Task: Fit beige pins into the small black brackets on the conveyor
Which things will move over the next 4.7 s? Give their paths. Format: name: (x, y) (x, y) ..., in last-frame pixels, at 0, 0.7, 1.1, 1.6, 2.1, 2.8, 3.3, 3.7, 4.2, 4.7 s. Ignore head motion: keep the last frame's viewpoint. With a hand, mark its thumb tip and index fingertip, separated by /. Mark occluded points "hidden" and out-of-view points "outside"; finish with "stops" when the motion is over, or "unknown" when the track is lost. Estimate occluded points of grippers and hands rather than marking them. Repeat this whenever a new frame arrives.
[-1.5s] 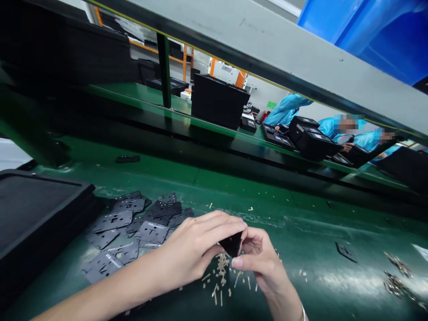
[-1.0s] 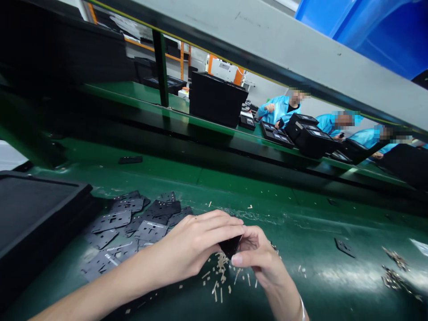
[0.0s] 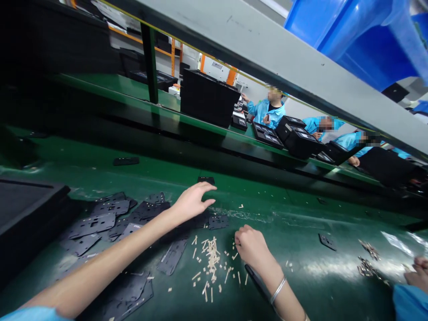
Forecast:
tiny black and beige pin: hidden hidden hidden hidden (226, 231) (224, 222) stops
left hand: (213, 198)/(217, 189) (221, 224)/(226, 222) (222, 236)/(225, 237) (222, 237)/(224, 243) (221, 232)/(220, 241) (226, 226)/(223, 234) (226, 223)/(224, 234) (219, 226)/(226, 232) (224, 221)/(223, 233) (224, 222)/(221, 234)
right hand: (242, 243)/(237, 245) (246, 249)/(241, 253) (247, 246)/(243, 254) (246, 246)/(241, 252) (231, 236)/(226, 239) (226, 223)/(226, 226) (228, 225)/(227, 225) (229, 230)/(220, 228) (231, 227)/(225, 225) (229, 227)/(229, 233)

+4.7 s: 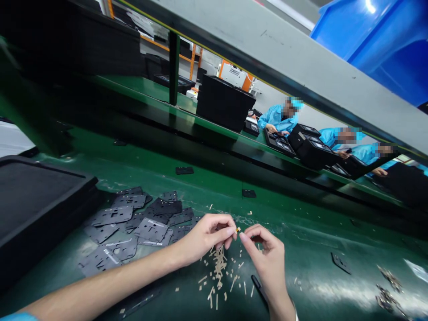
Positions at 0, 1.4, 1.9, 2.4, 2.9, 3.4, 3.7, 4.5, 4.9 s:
small black bracket: (185, 170) (185, 170) (185, 170) (185, 170) (222, 178) (265, 247) (266, 247) (263, 241) (259, 237)
tiny black and beige pin: (239, 230) (253, 227) (240, 230) (250, 231) (255, 228) (257, 232) (257, 234) (254, 232) (250, 233)
left hand: (239, 229)/(234, 241) (224, 238)/(224, 247) (237, 236)/(236, 247) (224, 215)/(227, 218) (223, 178)/(222, 177) (251, 247)/(239, 243) (249, 249)/(240, 249) (246, 248)/(239, 251) (242, 243)/(239, 255)
right hand: (242, 234)/(241, 241) (255, 233)/(254, 233) (246, 239)/(242, 233) (250, 234)/(252, 240) (257, 231)/(257, 237) (258, 235)/(259, 240) (257, 238)/(258, 243) (254, 236)/(255, 241) (251, 233)/(252, 234)

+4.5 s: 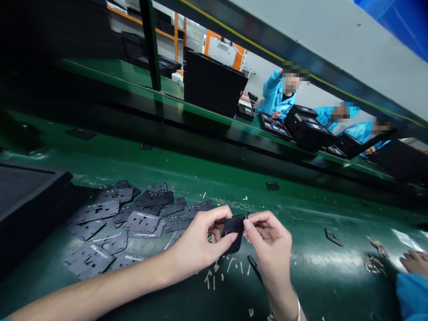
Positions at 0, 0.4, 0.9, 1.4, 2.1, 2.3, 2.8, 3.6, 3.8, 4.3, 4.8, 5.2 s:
small black bracket: (233, 232) (229, 227) hidden hidden (236, 205) (224, 175) (218, 167) stops
tiny black and beige pin: hidden hidden hidden hidden hidden hidden hidden (230, 221) (226, 208) (225, 206) (229, 205) (229, 209)
left hand: (237, 233)/(229, 237) (233, 229)/(229, 240) (244, 236)/(232, 228) (240, 233)/(239, 207) (222, 205)/(238, 195) (218, 181)/(226, 172) (219, 194)/(224, 189) (232, 221)/(229, 228) (229, 207)/(225, 217) (227, 206)/(225, 219) (231, 203)/(231, 214) (227, 213)/(226, 222)
right hand: (246, 221)/(247, 225) (243, 218)/(244, 219) (246, 220)/(247, 222) (244, 223)/(245, 225) (246, 213)/(245, 216) (251, 219)/(248, 223) (264, 229)/(259, 230) (234, 222)/(232, 225) (230, 211)/(227, 213) (230, 214)/(222, 213) (232, 211)/(228, 208) (233, 212)/(232, 214)

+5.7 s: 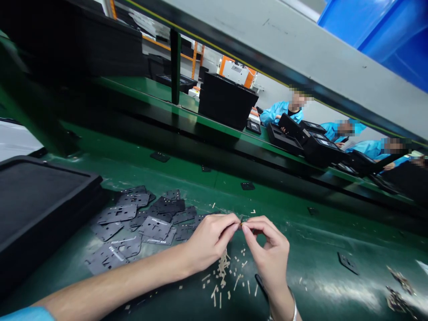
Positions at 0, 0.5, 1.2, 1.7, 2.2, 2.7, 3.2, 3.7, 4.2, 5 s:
small black bracket: (206, 169) (206, 169) (206, 169) (206, 169) (227, 158) (311, 194) (254, 241) (247, 238) stops
tiny black and beige pin: (241, 223) (243, 221) (246, 219) (261, 216) (266, 218) (277, 216) (269, 230) (262, 229) (261, 229) (256, 226)
left hand: (238, 223)/(239, 234) (244, 229)/(249, 234) (238, 217)/(237, 226) (221, 167)/(218, 163) (225, 168)/(222, 163) (251, 194)/(245, 192) (261, 233)/(249, 236) (256, 237)/(250, 242) (256, 241)/(254, 247) (251, 239)/(254, 243)
right hand: (246, 227)/(245, 230) (247, 229)/(242, 224) (251, 223)/(249, 226) (266, 220)/(263, 224) (272, 222)/(268, 226) (279, 220)/(277, 223) (268, 232)/(268, 240) (260, 233)/(262, 240) (260, 235)/(261, 239) (256, 228)/(258, 226)

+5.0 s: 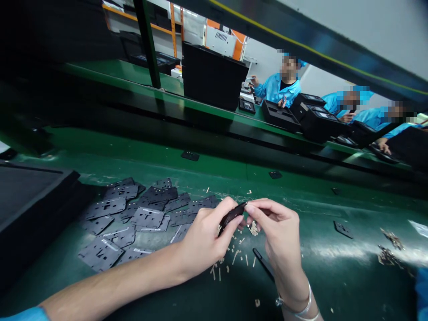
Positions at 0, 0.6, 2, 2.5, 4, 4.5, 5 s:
small black bracket: (232, 217) (240, 224) hidden (244, 170) (252, 169) stops
tiny black and beige pin: hidden hidden hidden hidden hidden (247, 191) (234, 197)
left hand: (240, 218)/(243, 222) (251, 217)/(239, 214) (232, 202)/(244, 187) (240, 175)/(245, 162) (246, 226)/(252, 232) (233, 207)/(235, 209) (233, 200)/(233, 209)
right hand: (245, 207)/(247, 204) (249, 208)/(252, 213) (252, 203)/(253, 206) (263, 223)/(259, 224) (265, 205)/(261, 207) (247, 185)/(248, 185) (235, 197)/(236, 200)

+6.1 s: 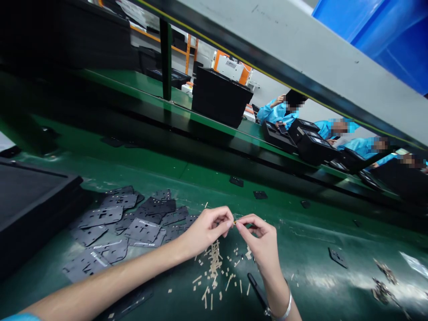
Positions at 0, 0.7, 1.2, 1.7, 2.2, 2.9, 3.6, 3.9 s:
tiny black and beige pin: (235, 222) (234, 223) (242, 217) (232, 223) (230, 223) (233, 229) (276, 216) (302, 220)
left hand: (235, 223)/(231, 229) (233, 223)/(233, 233) (225, 226)/(223, 235) (236, 220)/(229, 230) (234, 218)/(228, 225) (235, 230)/(232, 236) (251, 202)/(252, 200) (275, 189)/(273, 184)
right hand: (238, 224)/(236, 226) (236, 224)/(235, 226) (245, 220)/(243, 222) (238, 231)/(231, 228) (238, 232)/(230, 230) (234, 229)/(235, 231) (277, 219)/(277, 221) (306, 222)/(305, 226)

